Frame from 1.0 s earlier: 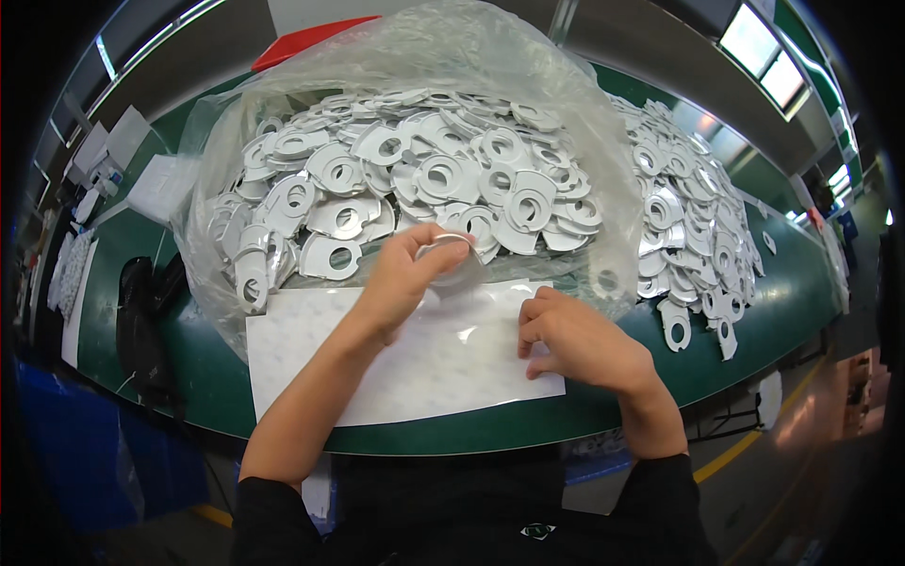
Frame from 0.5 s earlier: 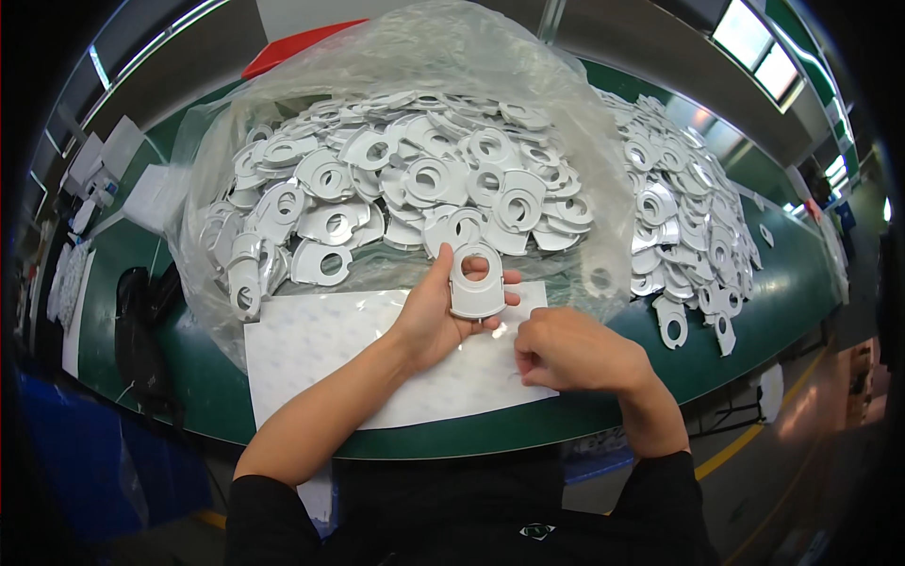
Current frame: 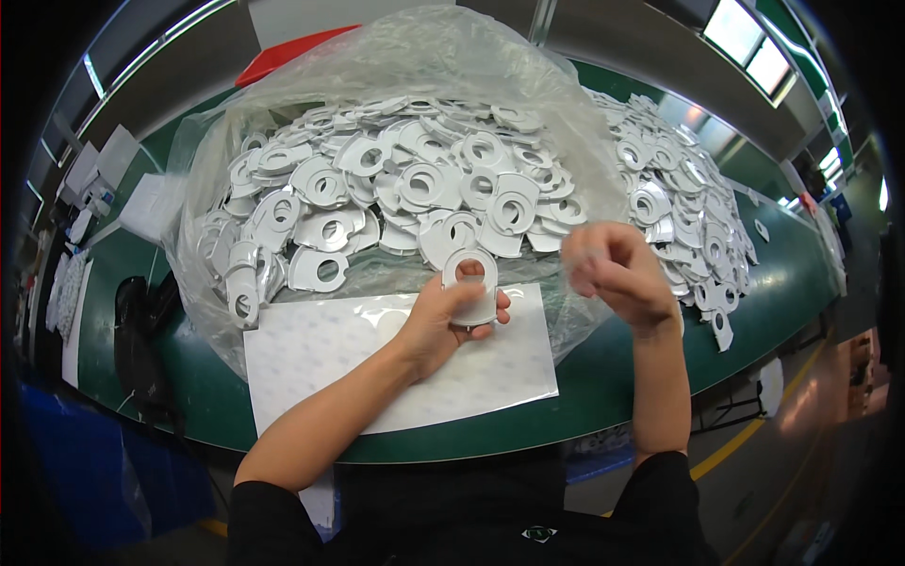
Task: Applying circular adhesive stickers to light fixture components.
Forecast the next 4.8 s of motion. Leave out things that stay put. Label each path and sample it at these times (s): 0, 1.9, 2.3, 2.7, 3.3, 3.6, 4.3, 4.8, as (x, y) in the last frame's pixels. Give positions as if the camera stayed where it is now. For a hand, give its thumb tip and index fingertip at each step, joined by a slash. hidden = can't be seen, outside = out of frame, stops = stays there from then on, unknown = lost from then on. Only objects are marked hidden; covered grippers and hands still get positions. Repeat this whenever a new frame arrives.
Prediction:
white plastic fixture plate with round hole: (471, 287) (472, 289) (472, 289) (475, 292) (488, 308) (485, 304) (554, 223) hidden
circular adhesive sticker: (577, 269) (474, 280) (474, 280) (477, 282) (491, 300) (489, 294) hidden hidden
left hand: (453, 252)/(488, 274) (434, 252)/(497, 278) (432, 249)/(493, 275) (432, 250)/(490, 283) (456, 255)/(517, 304) (443, 242)/(499, 302) (450, 234)/(473, 238) (410, 223)/(411, 202)
right hand: (593, 278)/(596, 276) (489, 277)/(493, 280) (491, 284)/(501, 271) (503, 273)/(500, 258) (491, 283)/(523, 291) (494, 301)/(527, 288) (599, 205)/(589, 227) (502, 307)/(496, 291)

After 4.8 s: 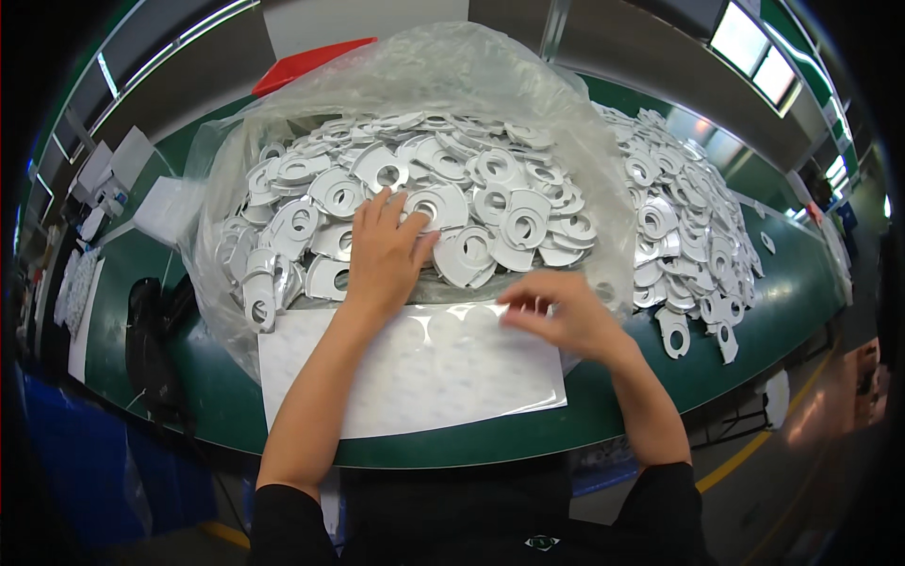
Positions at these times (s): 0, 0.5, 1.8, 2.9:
white plastic fixture plate with round hole: (428, 209) (406, 226) (484, 290) (486, 292)
left hand: (425, 236)/(427, 215) (412, 227)/(405, 201) (451, 258)/(503, 276) (452, 258)/(504, 281)
right hand: (513, 318)/(508, 303) (499, 370)/(495, 342) (512, 271)/(512, 273) (505, 278)/(507, 284)

